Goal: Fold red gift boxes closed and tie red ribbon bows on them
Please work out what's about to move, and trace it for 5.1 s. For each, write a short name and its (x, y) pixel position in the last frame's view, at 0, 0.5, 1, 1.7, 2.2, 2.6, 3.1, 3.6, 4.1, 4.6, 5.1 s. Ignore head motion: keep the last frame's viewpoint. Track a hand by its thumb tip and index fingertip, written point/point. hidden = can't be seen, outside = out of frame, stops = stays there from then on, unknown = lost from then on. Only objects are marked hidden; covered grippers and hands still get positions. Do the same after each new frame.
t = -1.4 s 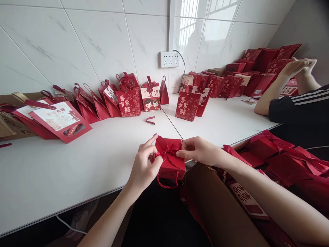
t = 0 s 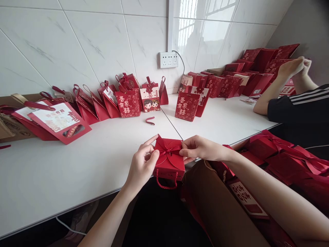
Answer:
red gift box with ribbon bow and cord handle: (169, 159) (169, 159) (169, 161) (168, 163) (171, 158) (167, 151) (160, 85) (124, 65) (118, 73) (116, 71) (116, 71)
left hand: (159, 150)/(151, 162) (155, 150)/(150, 163) (161, 149)/(160, 137) (159, 149)/(159, 139) (162, 164)/(154, 137) (160, 157)/(148, 127) (146, 137)/(146, 130) (107, 143)/(112, 137) (37, 147)/(43, 154) (147, 140)/(151, 137) (146, 137)/(151, 136)
right hand: (178, 154)/(189, 156) (181, 158)/(194, 157) (186, 153)/(190, 158) (183, 163)/(174, 142) (184, 173)/(174, 130) (177, 154)/(170, 124) (155, 82)/(166, 74) (117, 59)/(131, 57) (112, 85)/(116, 77) (136, 77)/(137, 79) (188, 99)/(187, 94)

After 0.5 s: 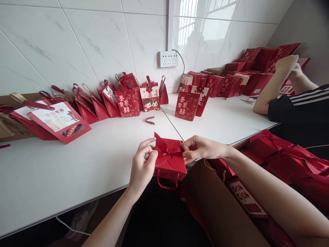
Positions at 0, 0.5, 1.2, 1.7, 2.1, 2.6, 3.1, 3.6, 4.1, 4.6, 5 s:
red gift box with ribbon bow and cord handle: (169, 159) (169, 160) (169, 163) (171, 157) (167, 150) (160, 85) (124, 64) (117, 72) (116, 70) stops
red triangular gift box with gold characters: (187, 106) (187, 106) (187, 106) (187, 106) (187, 106) (187, 106) (187, 106) (187, 106) (187, 106) (182, 108) (178, 109)
left hand: (155, 149)/(150, 163) (161, 149)/(160, 137) (159, 149)/(159, 139) (162, 164)/(154, 137) (160, 157)/(148, 127) (146, 137)/(146, 130) (107, 143)/(112, 136) (36, 147)/(42, 154) (147, 140)/(151, 136) (146, 137)/(151, 136) (145, 135)/(146, 130)
right hand: (181, 158)/(195, 157) (186, 152)/(190, 158) (183, 163)/(174, 141) (184, 173)/(174, 130) (177, 153)/(170, 124) (154, 82)/(166, 74) (117, 59)/(131, 56) (112, 85)/(116, 76) (135, 76)/(137, 79) (188, 99)/(187, 94) (181, 103)/(177, 99)

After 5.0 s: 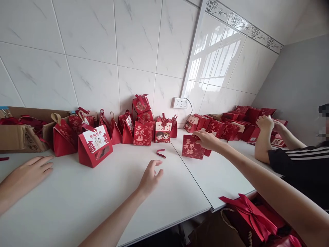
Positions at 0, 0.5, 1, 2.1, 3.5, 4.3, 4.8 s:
red triangular gift box with gold characters: (193, 147) (165, 180) (160, 170) (183, 178) (185, 181) stops
left hand: (162, 168)/(162, 163) (157, 166)/(156, 170) (153, 162)/(151, 163) (188, 154)/(183, 161) (184, 158)/(184, 162) (183, 165)/(190, 161) (185, 163)/(189, 163)
right hand: (196, 141)/(191, 137) (162, 143)/(161, 141) unknown

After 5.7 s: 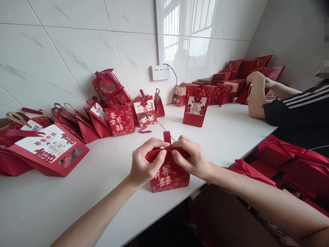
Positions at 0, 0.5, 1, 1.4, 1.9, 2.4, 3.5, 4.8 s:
red triangular gift box with gold characters: (169, 170) (167, 170) (168, 170) (170, 172) (170, 172) (170, 172) (169, 174) (197, 169)
left hand: (164, 151)/(169, 148) (130, 137)/(128, 148) (144, 144)/(143, 155) (164, 154)/(164, 149) (164, 153)/(174, 144) (163, 151)/(173, 144) (165, 151)/(163, 140) (184, 190)/(175, 159)
right hand: (174, 150)/(172, 154) (174, 151)/(173, 154) (173, 151)/(173, 154) (173, 150)/(172, 153) (174, 150)/(172, 154) (174, 150)/(172, 154) (175, 150)/(175, 155) (204, 157)/(202, 157)

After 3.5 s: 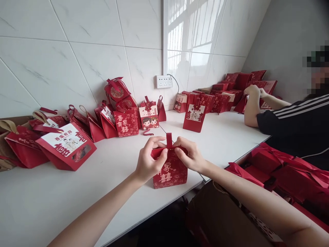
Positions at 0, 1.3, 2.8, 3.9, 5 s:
red triangular gift box with gold characters: (170, 167) (194, 166) (182, 162) (201, 180) (248, 180)
left hand: (167, 149)/(166, 140) (182, 184)/(175, 156) (170, 160)/(164, 161) (183, 193)/(175, 182) (173, 167)/(170, 172)
right hand: (176, 148)/(175, 152) (201, 156)/(199, 157) (198, 151)/(203, 160) (212, 158)/(209, 152) (234, 139)/(229, 145)

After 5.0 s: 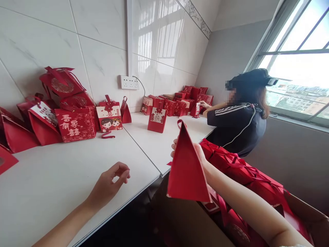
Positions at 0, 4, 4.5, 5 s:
red triangular gift box with gold characters: (187, 168) (202, 153) (208, 153) (217, 153)
right hand: (179, 138)/(176, 143) (202, 153)/(203, 148) unknown

